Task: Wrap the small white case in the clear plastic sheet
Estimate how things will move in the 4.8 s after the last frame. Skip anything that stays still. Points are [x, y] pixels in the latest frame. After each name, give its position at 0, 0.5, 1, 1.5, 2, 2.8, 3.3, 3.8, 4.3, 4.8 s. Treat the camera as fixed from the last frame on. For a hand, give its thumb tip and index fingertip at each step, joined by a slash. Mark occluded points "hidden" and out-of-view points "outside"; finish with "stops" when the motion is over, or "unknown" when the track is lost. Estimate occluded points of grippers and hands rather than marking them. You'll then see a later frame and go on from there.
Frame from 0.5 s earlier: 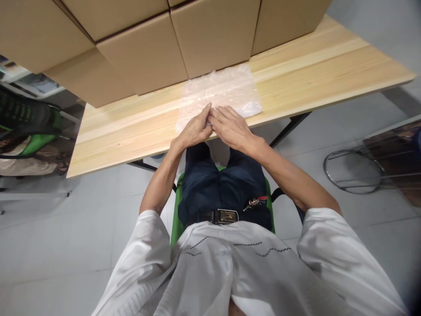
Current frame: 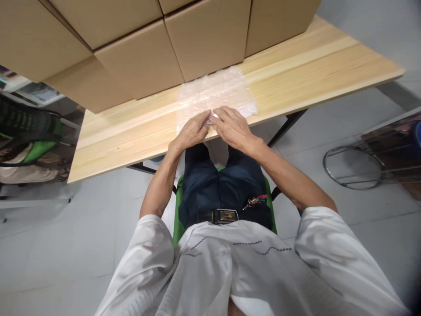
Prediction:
small white case: [212, 118] [213, 120] [213, 120] [219, 117] [227, 115] [227, 115] [228, 117] [225, 121] [227, 119] [226, 116]
left hand: [214, 126]/[214, 113] [212, 124]/[215, 115] [212, 125]/[213, 114] [211, 127]/[210, 115] [230, 123]/[226, 112] [227, 122]/[232, 114] [226, 125]/[229, 118] [228, 125]/[229, 121] [228, 125]/[227, 118] [225, 122]/[225, 119]
right hand: [206, 130]/[201, 118] [209, 128]/[203, 116] [211, 124]/[205, 116] [216, 126]/[215, 108] [226, 124]/[221, 105] [221, 105]/[214, 109] [218, 106]/[215, 111] [230, 121]/[219, 115] [228, 125]/[223, 116] [228, 121]/[224, 114]

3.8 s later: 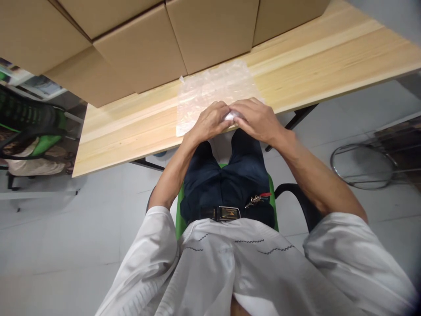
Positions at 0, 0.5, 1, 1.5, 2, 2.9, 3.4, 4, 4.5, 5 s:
small white case: [230, 116] [231, 114] [230, 111] [229, 107] [228, 105] [222, 109] [222, 108] [228, 109] [228, 109] [225, 114]
left hand: [233, 120]/[233, 115] [232, 120]/[231, 113] [229, 117]/[229, 114] [228, 107]/[219, 118] [221, 103]/[221, 106] [205, 109]/[205, 111] [187, 103]/[187, 101] [235, 115]/[229, 106] [230, 116]/[229, 107] [223, 120]/[228, 102]
right hand: [235, 116]/[224, 110] [232, 121]/[227, 111] [232, 116]/[228, 108] [237, 105]/[234, 104] [236, 98]/[234, 101] [239, 101]/[237, 100] [226, 106]/[229, 98] [241, 95]/[239, 98] [253, 89]/[244, 88] [230, 118]/[220, 111]

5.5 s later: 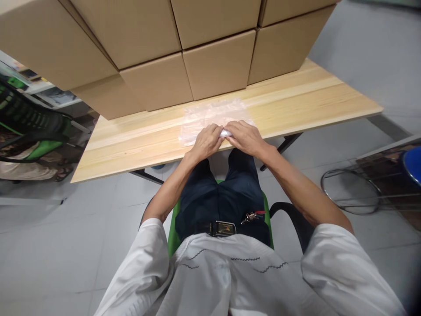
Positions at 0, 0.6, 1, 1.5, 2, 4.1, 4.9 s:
small white case: [225, 133] [224, 127] [224, 127] [229, 128] [229, 129] [225, 125] [222, 126]
left hand: [222, 138]/[223, 133] [219, 123]/[215, 131] [215, 123]/[213, 130] [225, 134]/[228, 129] [224, 133]/[228, 130] [220, 121]/[218, 129] [221, 128]/[221, 122]
right hand: [228, 137]/[222, 132] [228, 123]/[227, 125] [230, 121]/[230, 125] [229, 122]/[230, 125] [232, 129]/[227, 126] [236, 119]/[237, 120] [224, 131]/[220, 127]

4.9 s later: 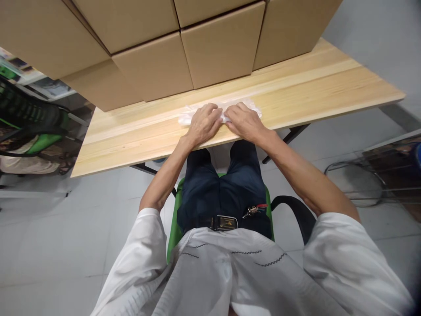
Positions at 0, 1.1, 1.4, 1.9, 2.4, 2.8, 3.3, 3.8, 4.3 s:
small white case: [224, 117] [225, 110] [226, 107] [227, 106] [225, 107] stops
left hand: [223, 119]/[222, 113] [225, 105]/[219, 108] [225, 106]/[223, 99] [232, 111]/[227, 104] [228, 111]/[226, 105] stops
right hand: [225, 123]/[221, 118] [223, 101]/[225, 108] [223, 99]/[226, 103] [225, 99]/[228, 103] [225, 107]/[222, 102] [227, 111]/[221, 107] [231, 110]/[223, 108] [227, 107]/[224, 108] [225, 107]/[224, 109]

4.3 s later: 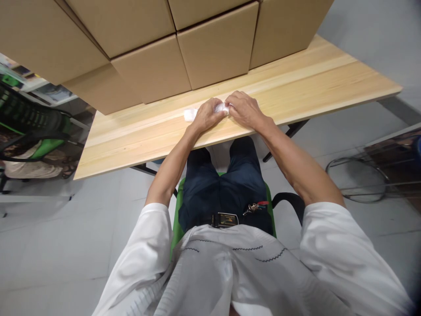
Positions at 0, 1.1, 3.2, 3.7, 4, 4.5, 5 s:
clear plastic sheet: [220, 108] [220, 110] [210, 100] [210, 105] [211, 104] [211, 98] [209, 97]
small white case: [222, 108] [225, 109] [210, 101] [210, 105] [211, 104] [211, 98] [209, 97]
left hand: [226, 113]/[224, 105] [229, 116]/[222, 108] [209, 91]/[215, 80] unknown
right hand: [223, 106]/[222, 108] [230, 116]/[222, 108] unknown

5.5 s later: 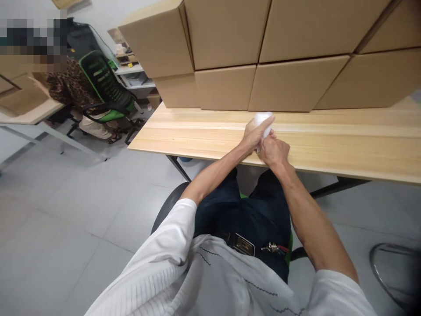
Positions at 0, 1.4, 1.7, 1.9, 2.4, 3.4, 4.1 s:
clear plastic sheet: [263, 125] [270, 121] [265, 118] [258, 117] [260, 121] [279, 134] [276, 137]
small white case: [263, 125] [270, 121] [265, 118] [258, 117] [260, 121] [280, 134] [277, 136]
left hand: [278, 112]/[269, 121] [292, 127]/[276, 132] [288, 120]/[274, 127] [279, 108]/[267, 122] [280, 120]/[263, 125] [293, 149]/[272, 143] [292, 149]/[271, 144]
right hand: [256, 139]/[265, 139] [262, 130]/[260, 135] [258, 134]/[263, 131] [255, 136]/[261, 137] [275, 124]/[267, 134] [295, 104]/[276, 117] unknown

